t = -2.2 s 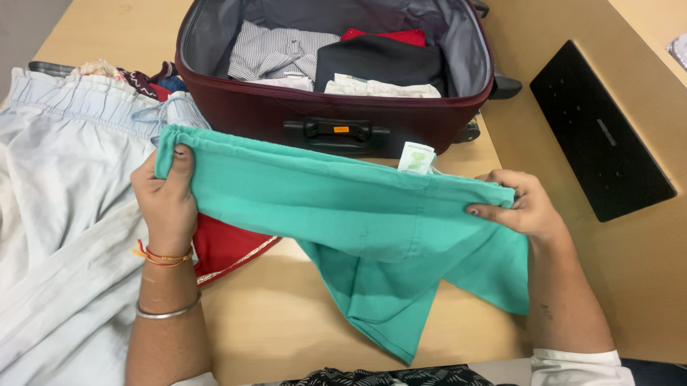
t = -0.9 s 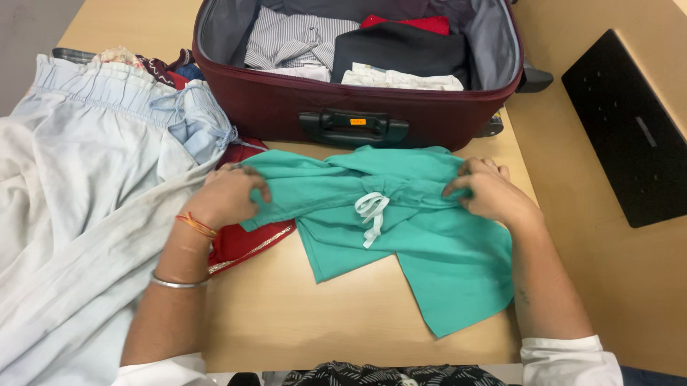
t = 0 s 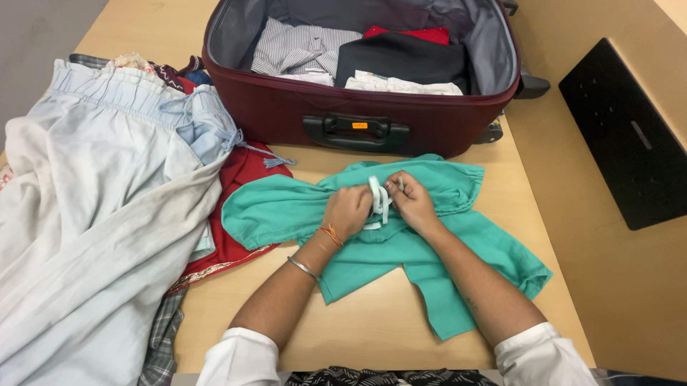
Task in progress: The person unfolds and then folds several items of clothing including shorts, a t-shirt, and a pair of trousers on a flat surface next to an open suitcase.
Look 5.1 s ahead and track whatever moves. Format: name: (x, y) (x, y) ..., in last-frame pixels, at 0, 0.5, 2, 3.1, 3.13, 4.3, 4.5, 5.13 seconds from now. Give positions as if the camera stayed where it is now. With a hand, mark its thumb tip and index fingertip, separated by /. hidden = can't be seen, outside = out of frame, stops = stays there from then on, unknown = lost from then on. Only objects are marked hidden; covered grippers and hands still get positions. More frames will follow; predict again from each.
teal drawstring trousers: (381, 238) (387, 236) (386, 239) (390, 227) (390, 227) (391, 231) (394, 226) (388, 220)
left hand: (373, 194)/(370, 196) (385, 195)/(372, 196) (371, 184)/(372, 185) (334, 166)/(350, 159) (333, 165)/(341, 153) (364, 200)/(370, 178) (358, 198)/(366, 177) (305, 163)/(308, 146)
right hand: (388, 186)/(385, 187) (399, 177)/(395, 178) (382, 204)/(388, 181) (487, 138)/(488, 133) (492, 139)/(497, 131) (395, 201)/(401, 177) (426, 177)/(419, 167) (445, 207)/(444, 191)

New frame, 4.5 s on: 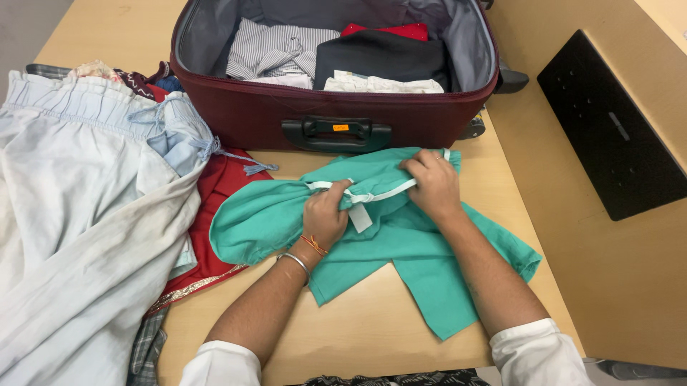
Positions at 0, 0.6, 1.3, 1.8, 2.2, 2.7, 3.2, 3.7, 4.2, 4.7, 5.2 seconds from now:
teal drawstring trousers: (381, 231) (374, 226) (384, 222) (373, 247) (368, 249) (337, 226) (317, 172) (359, 221) (357, 214) (355, 209) (361, 227)
left hand: (343, 203)/(349, 182) (284, 171)/(286, 154) (383, 236)/(362, 190) (327, 223)/(368, 201) (244, 220)/(233, 212) (44, 181)/(18, 166) (120, 126)/(128, 133) (361, 211)/(374, 153) (376, 202)/(378, 162) (355, 170)/(372, 180) (329, 176)/(349, 188)
right hand: (410, 179)/(403, 168) (431, 208)/(430, 192) (380, 200)/(384, 169) (371, 264)/(343, 227) (432, 275)/(404, 242) (446, 206)/(443, 166) (474, 174)/(464, 138) (385, 202)/(372, 189) (414, 187)/(407, 168) (415, 216)/(408, 183) (464, 267)/(430, 248)

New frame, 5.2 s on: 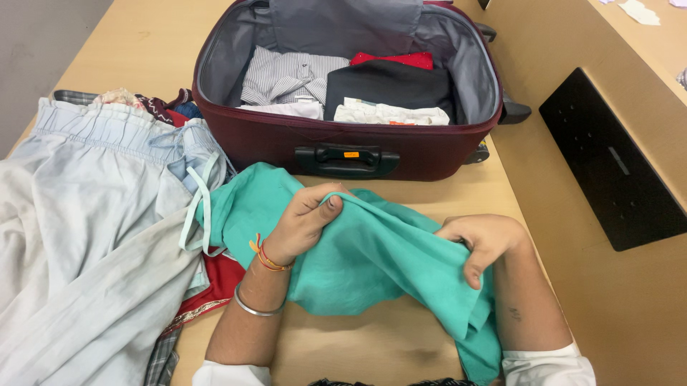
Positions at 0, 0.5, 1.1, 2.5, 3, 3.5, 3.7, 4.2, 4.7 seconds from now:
teal drawstring trousers: (365, 247) (370, 192) (370, 187) (387, 207) (397, 201) (366, 229) (369, 230) (372, 236) (374, 236)
left hand: (335, 198)/(354, 208) (231, 156)/(258, 151) (112, 165)/(152, 139) (368, 256)/(360, 177) (280, 172)/(291, 152) (307, 200)/(303, 160) (347, 200)/(345, 155) (332, 198)/(336, 181) (342, 252)/(337, 240)
right hand: (466, 288)/(432, 267) (524, 146)/(496, 157) (585, 137)/(571, 143) (500, 150)/(493, 139) (599, 163)/(571, 170) (412, 196)/(421, 159) (393, 221)/(399, 187) (439, 207)/(427, 188) (432, 244)/(426, 215)

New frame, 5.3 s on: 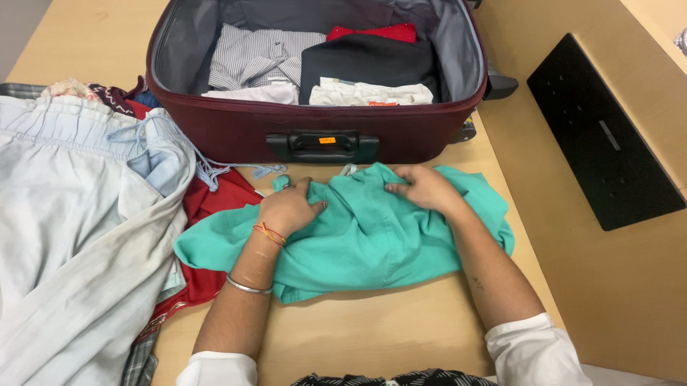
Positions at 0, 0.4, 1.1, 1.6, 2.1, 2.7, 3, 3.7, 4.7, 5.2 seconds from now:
teal drawstring trousers: (354, 234) (383, 215) (416, 219) (386, 185) (498, 165) (507, 171) (428, 157) (372, 190) (355, 189) (350, 204)
left hand: (323, 203)/(306, 180) (353, 200)/(336, 154) (357, 177)/(353, 178) (466, 175)/(472, 166) (440, 219)/(399, 150) (375, 203)/(392, 179) (244, 173)/(251, 134) (414, 254)/(397, 205) (397, 239)/(394, 208) (246, 273)/(229, 266)
right hand: (387, 188)/(391, 185) (471, 144)/(469, 135) (559, 137)/(562, 126) (420, 201)/(418, 161) (674, 108)/(630, 73) outside/(645, 81) (669, 116)/(619, 87) (506, 116)/(517, 116) (403, 236)/(391, 182) (427, 193)/(424, 168)

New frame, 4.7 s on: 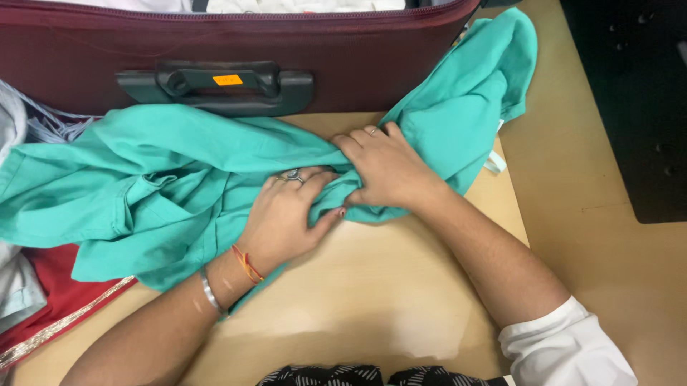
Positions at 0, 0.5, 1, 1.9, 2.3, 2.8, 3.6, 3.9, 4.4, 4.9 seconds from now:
teal drawstring trousers: (274, 159) (264, 181) (309, 224) (147, 235) outside outside outside outside outside outside
white speckled t-shirt: (306, 5) (306, 5) (306, 5) (306, 5) (306, 5) (306, 5) (306, 5) (306, 5) (306, 5) (339, 39)
left hand: (336, 216)/(333, 177) (141, 269)/(117, 261) (300, 267)/(293, 186) (199, 318)/(145, 267) outside outside outside outside (55, 67)/outside (318, 46)/outside
right hand: (350, 207)/(336, 139) (379, 153)/(374, 122) (337, 228)/(356, 188) (77, 256)/(58, 183) outside outside outside (65, 62)/(61, 34) (292, 82)/(336, 41) (295, 80)/(336, 57)

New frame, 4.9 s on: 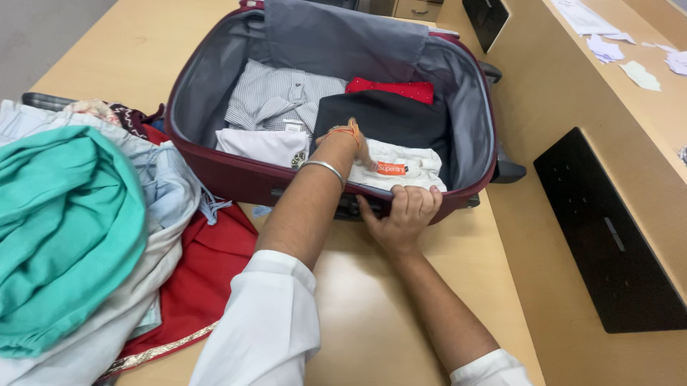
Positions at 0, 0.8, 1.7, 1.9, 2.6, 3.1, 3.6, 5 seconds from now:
white speckled t-shirt: (392, 167) (392, 139) (357, 289) (358, 290) (355, 301) (358, 290) (366, 312) (356, 375)
left hand: (375, 170)/(346, 120) (380, 116)/(378, 72) (327, 273)/(326, 247) (325, 269)/(318, 258) (305, 276)/(311, 241) (307, 272)/(311, 258) (204, 267)/(221, 236) outside
right hand: (361, 196)/(395, 187) (367, 208)/(397, 183) (402, 272)/(403, 252) (411, 267)/(418, 260) (426, 293)/(405, 265) (431, 262)/(441, 256) (523, 263)/(539, 248) (551, 381)/(532, 356)

